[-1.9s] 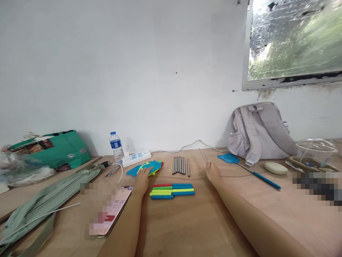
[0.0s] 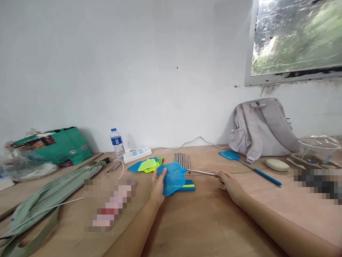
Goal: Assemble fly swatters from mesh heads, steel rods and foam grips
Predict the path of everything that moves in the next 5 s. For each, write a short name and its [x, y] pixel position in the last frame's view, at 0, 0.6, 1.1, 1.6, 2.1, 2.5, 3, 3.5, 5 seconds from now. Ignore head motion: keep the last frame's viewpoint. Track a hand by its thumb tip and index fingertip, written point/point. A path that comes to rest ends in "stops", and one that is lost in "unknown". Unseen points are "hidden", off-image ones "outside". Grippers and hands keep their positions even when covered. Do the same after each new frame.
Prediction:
blue mesh swatter head: [172, 178] [174, 180] [175, 182] [176, 186] [173, 180] [167, 179] [165, 197] [246, 137] [248, 165]
telescopic steel rod: [204, 173] [207, 173] [210, 177] [211, 179] [208, 178] [202, 178] [200, 191] [223, 165] [213, 179]
blue foam grip: hidden hidden hidden hidden hidden hidden hidden [167, 192] [189, 190]
left hand: [167, 167]/[164, 165] [176, 173]/[172, 170] [181, 181]/[176, 175] [185, 189]/[183, 185] [181, 183]/[178, 178] [174, 176]/[169, 169] [162, 168]/[166, 174] [172, 195]/[173, 193] [199, 192]/[201, 195]
right hand: [216, 172]/[216, 178] [217, 172]/[223, 176] [216, 177]/[222, 180] [217, 176]/[225, 183] [213, 177]/[221, 184] [209, 178]/[208, 182] [212, 191]/[210, 192] [216, 172]/[215, 171] [217, 169]/[218, 174]

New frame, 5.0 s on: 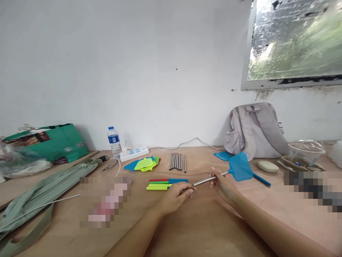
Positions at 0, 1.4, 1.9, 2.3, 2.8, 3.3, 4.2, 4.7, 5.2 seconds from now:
blue mesh swatter head: [240, 166] [238, 184] [246, 188] [245, 158] [173, 164] [166, 182] [166, 181] [167, 173] [157, 186]
telescopic steel rod: [207, 179] [205, 190] [206, 189] [217, 178] [197, 183] [195, 180] [195, 180] [196, 176] [193, 183]
blue foam grip: [184, 189] [186, 193] [188, 191] [198, 190] [223, 203] [212, 180] [211, 182] [215, 179] [207, 185]
left hand: [193, 190]/[195, 194] [195, 195]/[195, 193] [194, 195]/[195, 191] [200, 200]/[199, 185] [168, 168]/[165, 159] [171, 176]/[170, 168] [174, 178]/[172, 170] [170, 172]/[164, 156] [191, 187]/[189, 188]
right hand: [211, 169]/[212, 174] [204, 184]/[208, 194] [204, 185]/[206, 195] [204, 178]/[208, 185] [201, 190]/[210, 191] [209, 181]/[207, 181] [208, 183]/[202, 180] [208, 182]/[206, 183] [203, 187]/[197, 185]

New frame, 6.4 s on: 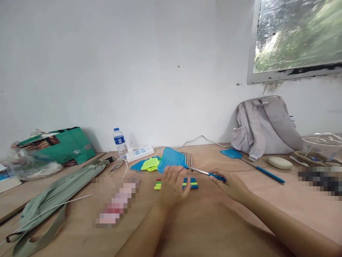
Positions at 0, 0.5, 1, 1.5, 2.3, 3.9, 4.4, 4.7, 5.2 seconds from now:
blue mesh swatter head: [172, 160] [169, 160] [171, 166] [170, 165] [151, 158] [113, 170] [101, 175] [96, 176] [98, 175]
telescopic steel rod: [199, 171] [196, 172] [198, 173] [201, 169] [194, 165] [186, 168] [184, 169] [183, 172] [186, 173]
blue foam grip: [218, 177] [215, 183] [217, 179] [219, 173] [225, 171] hidden hidden hidden hidden
left hand: [188, 178]/[189, 170] [180, 172]/[179, 164] [176, 167]/[174, 164] [176, 164]/[173, 162] [160, 161]/[162, 160] [140, 164]/[146, 171] [128, 167]/[133, 173] [123, 170]/[128, 175] [126, 168]/[130, 175]
right hand: [211, 177]/[207, 175] [209, 183]/[204, 178] [211, 179]/[206, 176] [214, 174]/[211, 172] [220, 173]/[218, 171] [239, 169]/[235, 167] [244, 168]/[241, 166] [245, 171]/[241, 168] [251, 173]/[245, 171]

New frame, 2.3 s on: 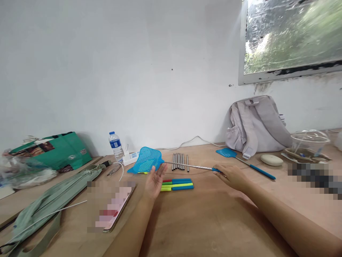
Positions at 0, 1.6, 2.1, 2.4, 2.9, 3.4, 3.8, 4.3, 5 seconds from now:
blue mesh swatter head: [146, 161] [108, 175] [96, 180] [91, 181] [93, 180] [98, 178] [104, 176] [106, 177] [98, 182]
telescopic steel rod: [190, 166] [181, 170] [179, 170] [179, 174] [182, 174] [183, 169] [188, 166] [190, 167] [186, 169]
blue foam grip: [219, 171] hidden hidden hidden hidden [248, 165] [254, 159] [262, 158] [260, 158]
left hand: [156, 164]/[158, 163] [136, 167]/[142, 174] [124, 170]/[129, 177] [119, 174]/[124, 179] [122, 172]/[126, 179] [126, 170]/[129, 177] [130, 166]/[138, 166] [126, 171]/[132, 168] [113, 180]/[117, 182]
right hand: [215, 173]/[213, 171] [232, 168]/[229, 166] [238, 167]/[234, 165] [238, 170]/[235, 167] [245, 172]/[239, 170] [243, 168]/[242, 164] [248, 162]/[249, 158] [254, 160]/[258, 158] [256, 159]/[265, 151]

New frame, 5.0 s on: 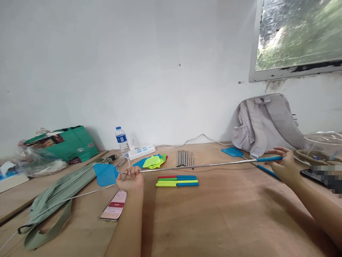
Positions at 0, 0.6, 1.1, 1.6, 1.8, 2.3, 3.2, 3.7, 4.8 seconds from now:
blue mesh swatter head: [106, 174] [120, 170] [119, 171] [123, 169] [129, 168] [143, 166] [185, 180] [205, 193] [211, 138]
telescopic steel rod: [191, 166] [200, 162] [204, 164] [208, 167] [201, 166] [192, 167] [224, 168] [231, 184] [230, 151]
blue foam grip: [269, 158] [278, 154] [287, 157] [275, 163] [270, 166] [238, 167] [258, 162] [244, 177] [247, 162]
left hand: [120, 173]/[124, 175] [123, 169]/[131, 161] [114, 174]/[123, 161] [122, 172]/[131, 162] [127, 170]/[134, 160] [146, 168]/[151, 158] [185, 171]/[183, 160] [211, 192]/[210, 178] [162, 161]/[166, 156]
right hand: [264, 160]/[275, 151] [285, 154]/[291, 151] [299, 153]/[301, 155] unknown

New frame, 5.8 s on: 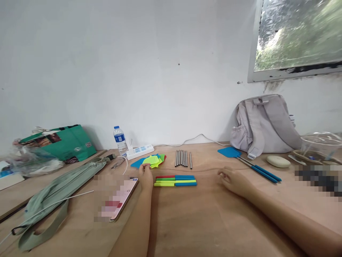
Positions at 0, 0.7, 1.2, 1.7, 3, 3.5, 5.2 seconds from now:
yellow mesh swatter head: [152, 160] [152, 160] [157, 161] [153, 154] [164, 164] [164, 165] [208, 127]
telescopic steel rod: [191, 160] [192, 160] [196, 160] [202, 154] [192, 163] [191, 164] [216, 151]
left hand: [149, 166]/[149, 165] [151, 172]/[152, 158] [152, 169]/[157, 160] [150, 160]/[149, 159] [161, 162]/[160, 160] [169, 168]/[165, 163] [174, 182]/[172, 185]
right hand: [223, 177]/[219, 176] [197, 170]/[194, 169] [205, 166]/[204, 166] [211, 158]/[210, 160] [201, 163]/[202, 165] [200, 165]/[200, 167] [219, 151]/[217, 159]

